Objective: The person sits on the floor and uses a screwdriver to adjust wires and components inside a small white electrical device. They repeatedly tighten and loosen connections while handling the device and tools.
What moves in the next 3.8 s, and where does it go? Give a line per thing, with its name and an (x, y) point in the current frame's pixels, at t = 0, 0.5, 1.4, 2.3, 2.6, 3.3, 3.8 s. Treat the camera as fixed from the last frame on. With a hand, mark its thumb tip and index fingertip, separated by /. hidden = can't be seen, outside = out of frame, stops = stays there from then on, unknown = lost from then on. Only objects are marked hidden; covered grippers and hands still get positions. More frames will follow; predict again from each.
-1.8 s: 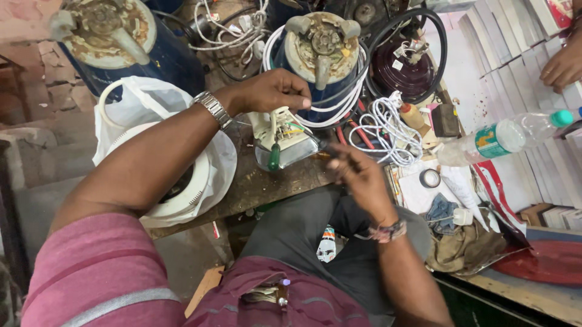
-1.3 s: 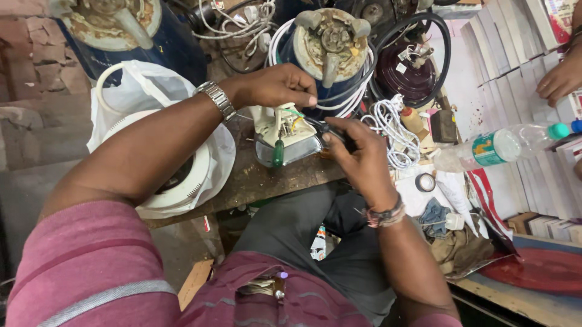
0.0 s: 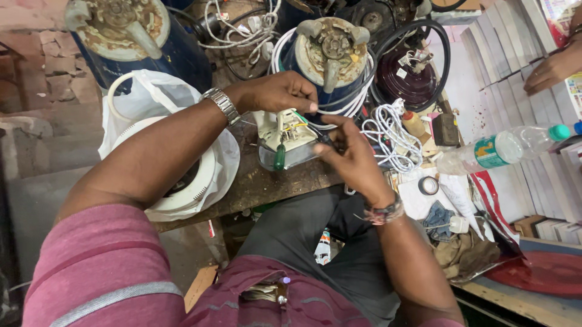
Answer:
white power cord with black sleeve: (322, 136) (318, 124) (321, 126) (311, 133) (305, 128) (316, 130) (307, 136)
right hand: (319, 145)/(322, 124) (299, 125)/(313, 126) (308, 131)/(311, 118) (293, 138)/(305, 127) (289, 140)/(304, 120) (303, 130)/(309, 122) (296, 139)/(299, 131)

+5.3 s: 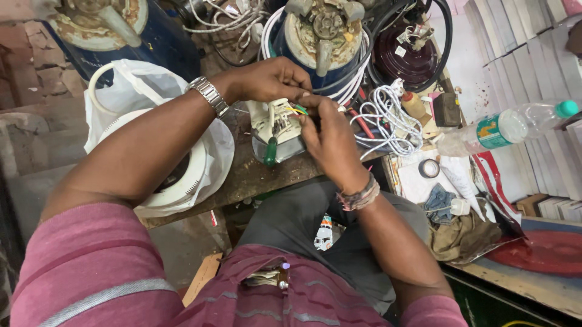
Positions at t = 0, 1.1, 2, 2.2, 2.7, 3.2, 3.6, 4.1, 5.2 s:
white power cord with black sleeve: (310, 113) (308, 132) (313, 130) (298, 132) (323, 138) (330, 139) (336, 134) stops
orange-handled screwdriver: hidden hidden hidden hidden hidden hidden hidden (358, 159) (331, 133)
left hand: (306, 100)/(308, 104) (303, 100)/(299, 102) (301, 97)/(305, 101) (302, 98)/(306, 99) (303, 94)/(309, 95) (305, 96)/(309, 98) (303, 96)/(312, 94) (301, 89)/(312, 85) (302, 86)/(312, 86)
right hand: (299, 119)/(305, 104) (298, 140)/(283, 130) (292, 136)/(289, 123) (287, 136)/(286, 123) (291, 115)/(287, 104) (331, 144)/(330, 136) (329, 150)/(330, 139) (360, 174)/(367, 161) (350, 154)/(351, 148)

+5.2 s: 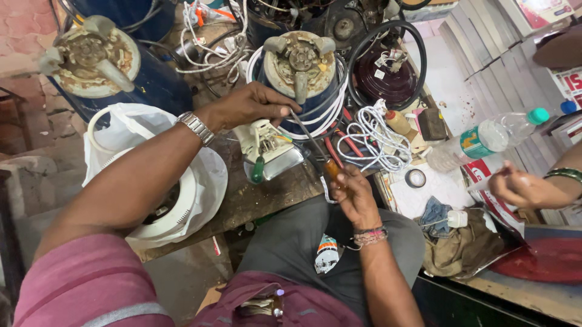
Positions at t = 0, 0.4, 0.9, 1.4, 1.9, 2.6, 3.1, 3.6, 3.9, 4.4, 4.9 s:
orange-handled screwdriver: (322, 155) (322, 155) (324, 152) (397, 153) (393, 161) (386, 164) (340, 73) (331, 70) (325, 63) (324, 62) (317, 57)
left hand: (286, 114)/(297, 113) (289, 114)/(299, 113) (289, 119)/(298, 117) (286, 118)/(281, 130) (282, 121)/(286, 123) (272, 124)/(279, 127) (276, 125)/(283, 128) stops
right hand: (342, 174)/(343, 168) (340, 167)/(335, 160) (340, 163)/(333, 157) (429, 175)/(440, 168) (431, 181)/(441, 172) (406, 179)/(405, 175) (372, 94)/(379, 94) (354, 92)/(361, 94) (344, 89)/(357, 83) (337, 98)/(365, 77) (331, 91)/(356, 67)

